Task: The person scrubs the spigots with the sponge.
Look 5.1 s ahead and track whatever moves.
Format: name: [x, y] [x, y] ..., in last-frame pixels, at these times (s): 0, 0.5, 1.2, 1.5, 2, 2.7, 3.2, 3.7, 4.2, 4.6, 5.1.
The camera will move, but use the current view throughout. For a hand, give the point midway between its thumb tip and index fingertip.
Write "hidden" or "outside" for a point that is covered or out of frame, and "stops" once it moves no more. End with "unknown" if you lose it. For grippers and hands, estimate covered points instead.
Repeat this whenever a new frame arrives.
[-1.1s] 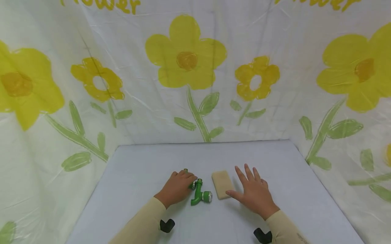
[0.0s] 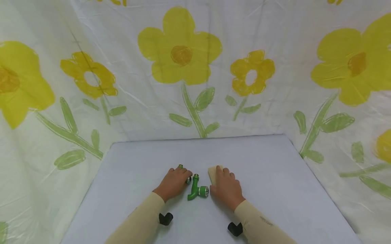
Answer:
green spigot: [187, 178] [179, 168] [190, 167] [196, 170] [193, 171] [190, 170] [197, 173] [194, 171] [195, 173] [190, 169] [194, 171]
beige sponge: [213, 174] [214, 173] [219, 164] [211, 167] [207, 170] [205, 181] [211, 166] [208, 173] [208, 170] [204, 177] [208, 175]
left hand: [186, 179] [178, 168] [183, 168] [189, 170] [192, 173] stops
right hand: [213, 177] [215, 174] [217, 162] [210, 166] [207, 170] [203, 180] [209, 167] [206, 174] [208, 172] [203, 178] [207, 175]

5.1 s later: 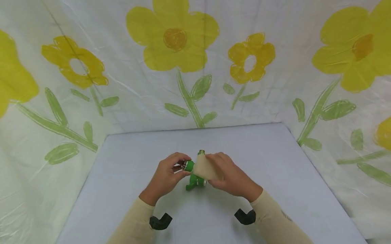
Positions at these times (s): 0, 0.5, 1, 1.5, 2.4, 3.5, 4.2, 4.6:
beige sponge: [206, 167] [208, 162] [199, 176] [208, 163] [211, 162] [213, 156] [213, 154] [207, 161]
right hand: [205, 167] [208, 162] [200, 176] [207, 164] [209, 163] [210, 157] [210, 156] [204, 161]

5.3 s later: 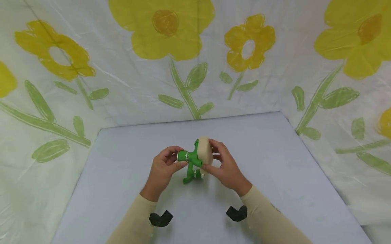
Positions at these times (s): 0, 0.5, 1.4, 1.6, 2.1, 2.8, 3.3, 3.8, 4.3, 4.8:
green spigot: [191, 157] [190, 157] [190, 162] [188, 163] [184, 155] [185, 153] [188, 157] [188, 157] [197, 145] [187, 153]
beige sponge: [205, 153] [203, 156] [201, 150] [198, 153] [197, 156] [194, 161] [203, 153] [204, 151] [192, 160] [200, 154]
left hand: [182, 157] [182, 157] [189, 165] [189, 167] [188, 164] stops
right hand: [202, 152] [201, 154] [199, 153] [197, 154] [196, 157] [195, 161] [203, 154] [204, 153] [196, 159] [202, 155]

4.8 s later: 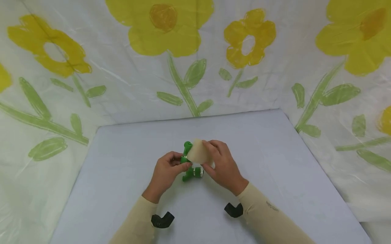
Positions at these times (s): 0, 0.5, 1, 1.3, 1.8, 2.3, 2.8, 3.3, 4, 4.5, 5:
green spigot: [186, 151] [187, 152] [184, 157] [188, 153] [186, 152] [186, 152] [184, 148] [184, 160] stops
beige sponge: [199, 152] [201, 150] [195, 151] [203, 150] [205, 147] [204, 148] [193, 154] [198, 154] [202, 151] [205, 150] [206, 150]
left hand: [187, 162] [184, 161] [185, 162] [186, 161] [184, 161] [184, 160] [186, 162] [186, 164] [186, 162] [179, 158] [181, 161]

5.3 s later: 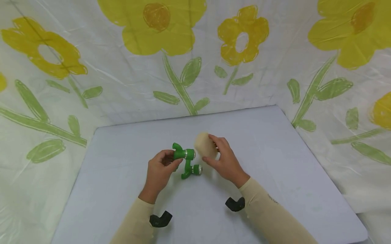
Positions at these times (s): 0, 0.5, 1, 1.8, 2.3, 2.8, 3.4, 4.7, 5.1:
green spigot: [182, 153] [185, 154] [179, 150] [185, 157] [181, 154] [180, 151] [182, 150] [184, 157] [188, 159]
beige sponge: [205, 146] [198, 148] [195, 159] [198, 149] [196, 156] [197, 156] [197, 156] [198, 151] [200, 155]
left hand: [177, 157] [182, 159] [178, 157] [184, 165] [181, 162] [179, 160] [180, 160] [183, 163] [180, 159]
right hand: [202, 147] [197, 148] [193, 156] [196, 149] [195, 155] [196, 156] [197, 157] stops

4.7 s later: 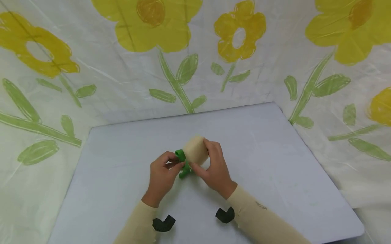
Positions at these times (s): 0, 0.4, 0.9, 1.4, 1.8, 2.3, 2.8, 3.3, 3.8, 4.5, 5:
green spigot: [181, 157] [185, 159] [184, 160] [185, 161] [185, 163] [190, 165] [185, 160] [178, 151] [182, 160] [190, 166] [189, 165]
beige sponge: [195, 150] [198, 154] [197, 157] [198, 158] [198, 157] [197, 154] [196, 147] [194, 153] [196, 160] [202, 164] [201, 164]
left hand: [180, 162] [178, 159] [177, 160] [178, 161] [178, 162] [180, 164] [177, 158] [177, 156] [183, 163] [185, 169] [184, 167]
right hand: [195, 151] [197, 154] [196, 156] [196, 156] [195, 156] [195, 155] [194, 150] [194, 153] [195, 157] [199, 161] [198, 161]

